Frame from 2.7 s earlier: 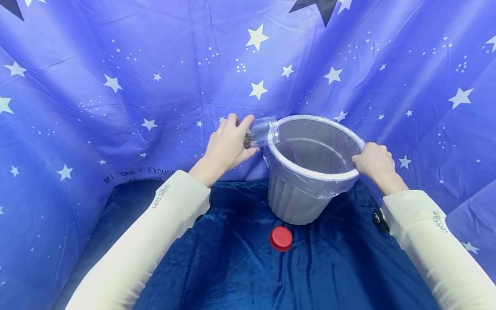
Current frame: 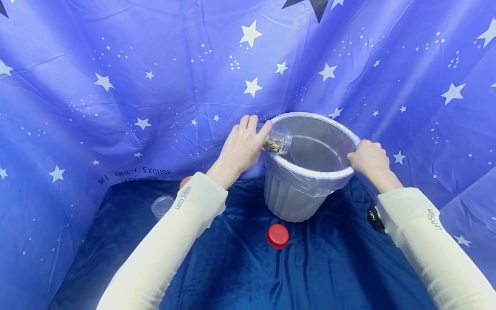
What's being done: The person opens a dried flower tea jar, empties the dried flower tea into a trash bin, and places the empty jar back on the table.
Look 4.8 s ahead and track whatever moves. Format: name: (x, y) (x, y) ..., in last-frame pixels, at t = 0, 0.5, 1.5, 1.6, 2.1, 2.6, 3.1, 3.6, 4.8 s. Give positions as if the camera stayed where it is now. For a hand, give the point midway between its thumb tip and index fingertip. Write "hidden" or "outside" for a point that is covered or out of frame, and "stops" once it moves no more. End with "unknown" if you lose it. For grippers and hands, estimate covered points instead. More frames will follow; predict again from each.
open clear plastic jar: (273, 141) (271, 141) (271, 136) (271, 135) (276, 135) (276, 135) (277, 135) (274, 134) (274, 127)
left hand: (270, 132) (264, 135) (264, 128) (265, 127) (272, 120) (277, 120) (277, 119) (268, 122) (266, 126)

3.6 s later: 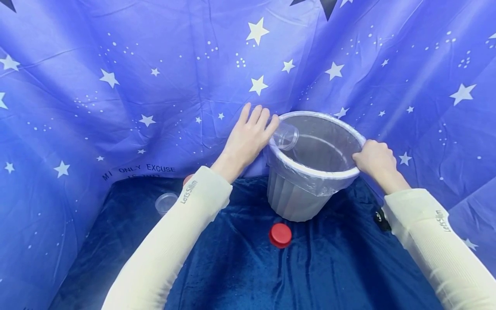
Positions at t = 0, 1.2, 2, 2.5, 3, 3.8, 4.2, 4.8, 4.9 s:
left hand: (274, 121) (272, 125) (282, 126) (293, 123) (289, 122) (277, 126) (275, 133) stops

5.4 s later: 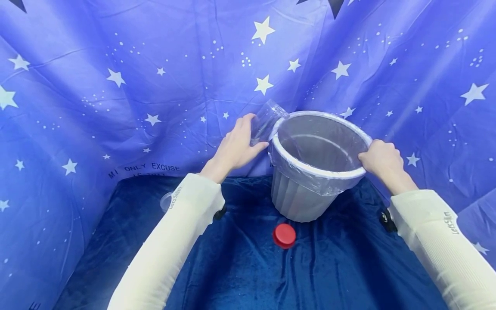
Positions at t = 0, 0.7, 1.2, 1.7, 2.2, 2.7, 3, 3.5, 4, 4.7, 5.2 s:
open clear plastic jar: (267, 123) (256, 135) (250, 149) (237, 154) (224, 172) (219, 182) (218, 187) (216, 195) (220, 206) (219, 212) (216, 210)
left hand: (267, 128) (258, 140) (252, 153) (241, 159) (230, 176) (225, 186) (223, 190) (222, 198) (226, 210) (224, 215) (222, 214)

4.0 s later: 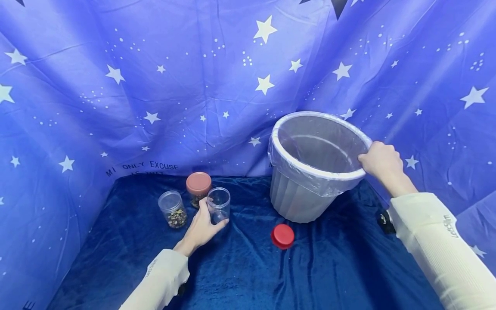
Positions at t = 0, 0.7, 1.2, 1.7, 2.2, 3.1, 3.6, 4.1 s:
left hand: (225, 210) (223, 215) (220, 214) (218, 214) (219, 217) (219, 217) (215, 217) (211, 219)
right hand: (375, 156) (375, 156) (376, 156) (376, 156) (375, 156) (372, 150) (380, 140) (379, 135)

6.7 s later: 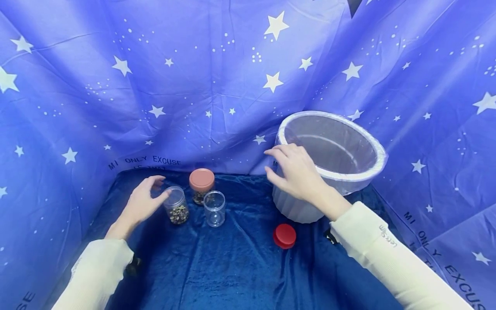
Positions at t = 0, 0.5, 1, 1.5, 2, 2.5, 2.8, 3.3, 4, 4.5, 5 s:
flower tea jar with clear lid: (176, 206) (176, 206) (176, 206) (175, 204) (178, 202) (177, 197) (181, 193) (187, 188) (203, 181) (216, 177) (230, 180)
left hand: (171, 185) (163, 195) (170, 207) (180, 208) (184, 207) (181, 202) (185, 198) (189, 193) (202, 187) (214, 183) (227, 186)
right hand: (273, 160) (262, 186) (259, 199) (259, 206) (258, 205) (259, 203) (260, 195) (257, 189) (252, 177) (251, 171) (248, 172)

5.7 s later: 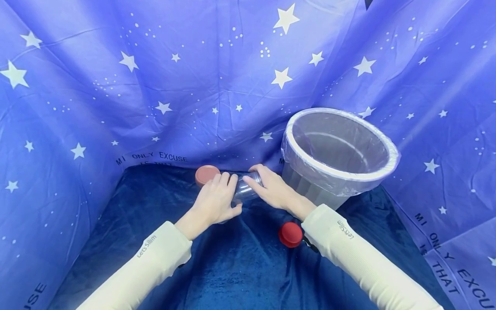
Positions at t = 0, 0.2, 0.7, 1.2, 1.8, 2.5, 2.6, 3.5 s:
flower tea jar with clear lid: (243, 189) (246, 191) (251, 198) (251, 202) (251, 198) stops
left hand: (243, 190) (245, 193) (250, 200) (250, 205) (249, 202) (255, 204) (257, 205) (253, 202)
right hand: (254, 174) (256, 174) (260, 182) (263, 190) (269, 186) (269, 183) (269, 185) (265, 181)

